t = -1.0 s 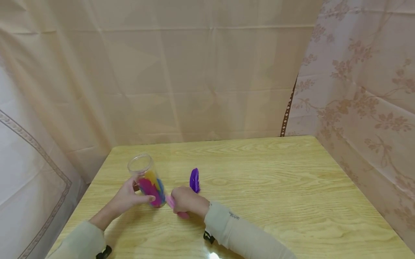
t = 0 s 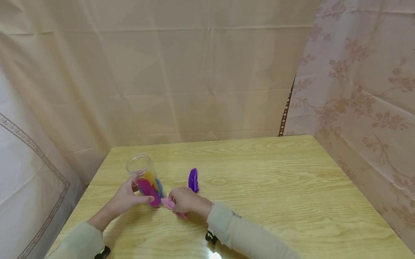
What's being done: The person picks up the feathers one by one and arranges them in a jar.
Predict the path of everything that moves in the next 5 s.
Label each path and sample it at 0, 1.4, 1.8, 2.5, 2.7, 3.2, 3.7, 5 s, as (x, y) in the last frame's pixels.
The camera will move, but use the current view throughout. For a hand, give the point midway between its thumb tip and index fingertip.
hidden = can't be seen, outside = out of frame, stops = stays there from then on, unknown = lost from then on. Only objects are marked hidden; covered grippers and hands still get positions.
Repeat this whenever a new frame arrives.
light pink feather: (173, 207) (160, 173) (156, 164) (140, 146) (137, 151) (136, 157) (136, 158) (140, 168)
right hand: (173, 209) (156, 173) (151, 163) (136, 146) (133, 149) (133, 155) stops

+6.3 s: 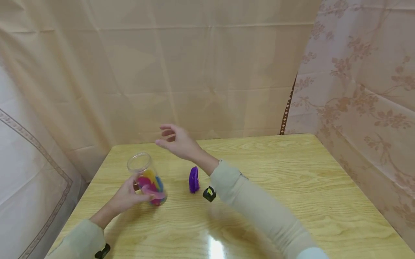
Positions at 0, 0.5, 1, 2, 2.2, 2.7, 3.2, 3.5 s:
right hand: (158, 135) (190, 158) (193, 171) (191, 179) (190, 180) (191, 179) (189, 180) (187, 178)

